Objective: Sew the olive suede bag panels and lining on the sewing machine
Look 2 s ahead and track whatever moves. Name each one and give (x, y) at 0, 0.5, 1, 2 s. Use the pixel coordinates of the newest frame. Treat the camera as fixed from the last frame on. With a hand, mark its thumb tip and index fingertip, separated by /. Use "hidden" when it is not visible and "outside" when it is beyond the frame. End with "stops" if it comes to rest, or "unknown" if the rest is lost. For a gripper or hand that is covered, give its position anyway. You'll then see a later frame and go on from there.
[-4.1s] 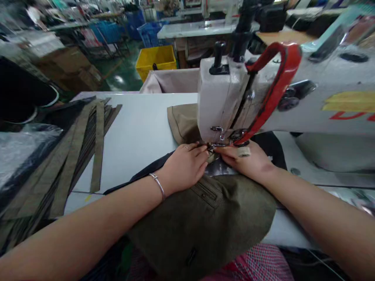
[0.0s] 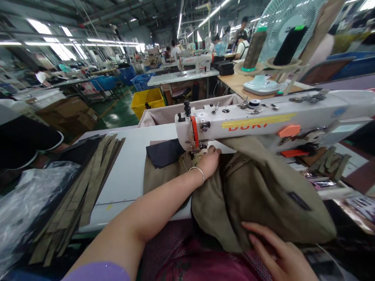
olive suede bag panel with black lining: (234, 183) (202, 174) (212, 167) (216, 167)
left hand: (220, 159)/(223, 157) (197, 178)/(201, 178) (199, 179)/(204, 177) (187, 169)/(190, 170)
right hand: (257, 246)/(247, 230) (191, 237)/(191, 205) (243, 177)/(232, 183) (204, 186)/(197, 177)

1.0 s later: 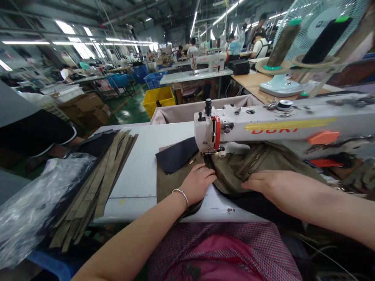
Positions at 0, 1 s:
left hand: (212, 181)/(218, 180) (201, 170)/(203, 171)
right hand: (266, 184)/(252, 190) (219, 190)/(211, 179)

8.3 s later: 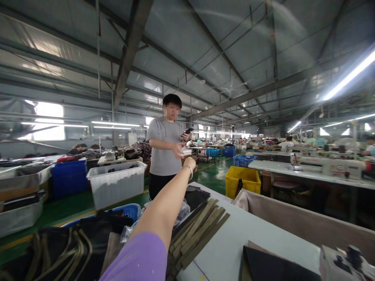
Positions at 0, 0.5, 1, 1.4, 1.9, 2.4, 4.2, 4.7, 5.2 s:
olive suede bag panel with black lining: (281, 267) (281, 267) outside outside outside hidden outside outside outside

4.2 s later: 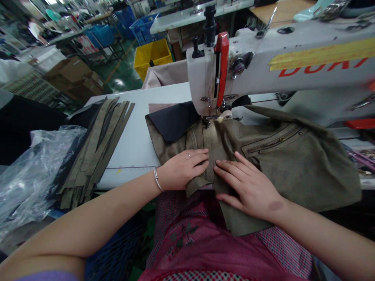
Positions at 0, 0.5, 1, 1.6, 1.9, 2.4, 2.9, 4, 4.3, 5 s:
olive suede bag panel with black lining: (234, 152) (234, 152) (233, 151) (230, 152) (229, 149) (228, 140) (227, 136) (224, 139) stops
left hand: (204, 181)/(211, 166) (193, 149)/(196, 153) (197, 149)/(200, 155) (207, 199)/(217, 172) (206, 193)/(216, 168) (198, 176)/(215, 153) (205, 161)/(213, 144) (205, 172)/(209, 167) (205, 178)/(210, 172) (205, 182)/(214, 171)
right hand: (221, 196)/(216, 169) (242, 212)/(222, 186) (241, 212)/(219, 189) (233, 218)/(218, 189) (234, 206)/(217, 184) (238, 184)/(216, 168) (248, 186)/(221, 163) (235, 188)/(221, 178) (234, 190)/(221, 180) (233, 192)/(222, 185)

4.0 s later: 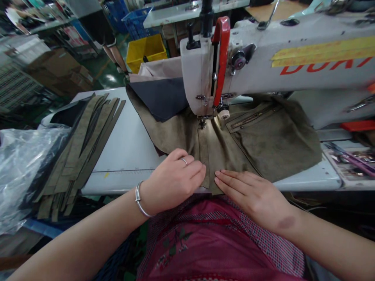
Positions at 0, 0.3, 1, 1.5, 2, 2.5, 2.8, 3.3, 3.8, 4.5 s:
olive suede bag panel with black lining: (220, 140) (221, 143) (220, 142) (220, 141) (219, 143) (217, 140) (217, 135) (217, 133) stops
left hand: (200, 177)/(205, 171) (200, 183)/(206, 176) (201, 187)/(210, 175) (197, 173)/(207, 164) (200, 184)/(210, 173) (200, 177)/(209, 166) (200, 167)/(208, 157) (201, 169)/(206, 165) (205, 171)/(210, 168) (203, 168)/(209, 164)
right hand: (232, 192)/(217, 182) (230, 195)/(217, 185) (230, 197)/(218, 189) (226, 196)/(213, 185) (225, 195)/(213, 185) (222, 186)/(212, 177) (220, 177)/(211, 167) (221, 175)/(213, 169) (220, 176)/(213, 169) (219, 174)/(209, 165)

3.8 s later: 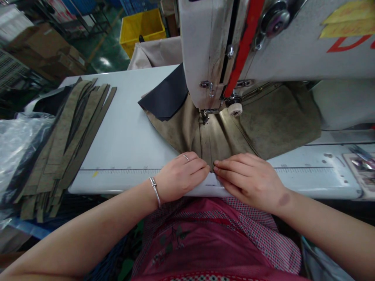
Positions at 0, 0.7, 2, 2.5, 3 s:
olive suede bag panel with black lining: (223, 131) (224, 128) (214, 119) (214, 118) (190, 104)
left hand: (206, 175)/(213, 171) (203, 171)/(210, 166) (201, 132)/(205, 131) (200, 135)/(206, 134) (198, 130)/(205, 127)
right hand: (223, 180)/(215, 172) (222, 178)/(211, 167) (217, 143)/(210, 136) (217, 143)/(210, 135) (216, 137)/(210, 127)

